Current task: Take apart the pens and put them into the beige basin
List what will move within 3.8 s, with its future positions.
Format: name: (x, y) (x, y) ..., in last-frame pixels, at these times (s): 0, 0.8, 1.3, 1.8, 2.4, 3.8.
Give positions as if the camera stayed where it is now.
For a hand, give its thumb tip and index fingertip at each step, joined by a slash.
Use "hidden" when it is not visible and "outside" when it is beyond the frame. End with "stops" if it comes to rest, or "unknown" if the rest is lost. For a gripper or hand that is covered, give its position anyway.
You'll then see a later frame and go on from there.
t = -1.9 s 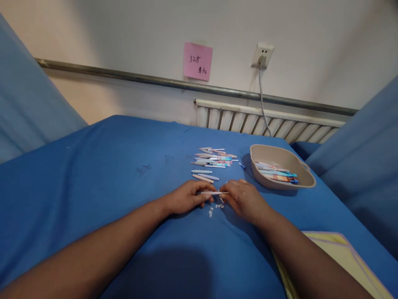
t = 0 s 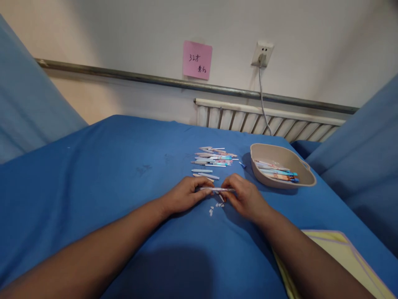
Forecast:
pale pink-white pen: (215, 189) (211, 183) (217, 174) (224, 150) hidden hidden
left hand: (213, 191)/(218, 191) (212, 186)/(212, 183) (208, 177)/(205, 177) (224, 164)/(222, 163) (267, 157)/(265, 157) (200, 181)/(204, 180)
right hand: (223, 194)/(223, 191) (223, 187)/(221, 189) (235, 168)/(234, 173) (238, 163)/(231, 169) (223, 184)/(218, 183) (224, 172)/(218, 169)

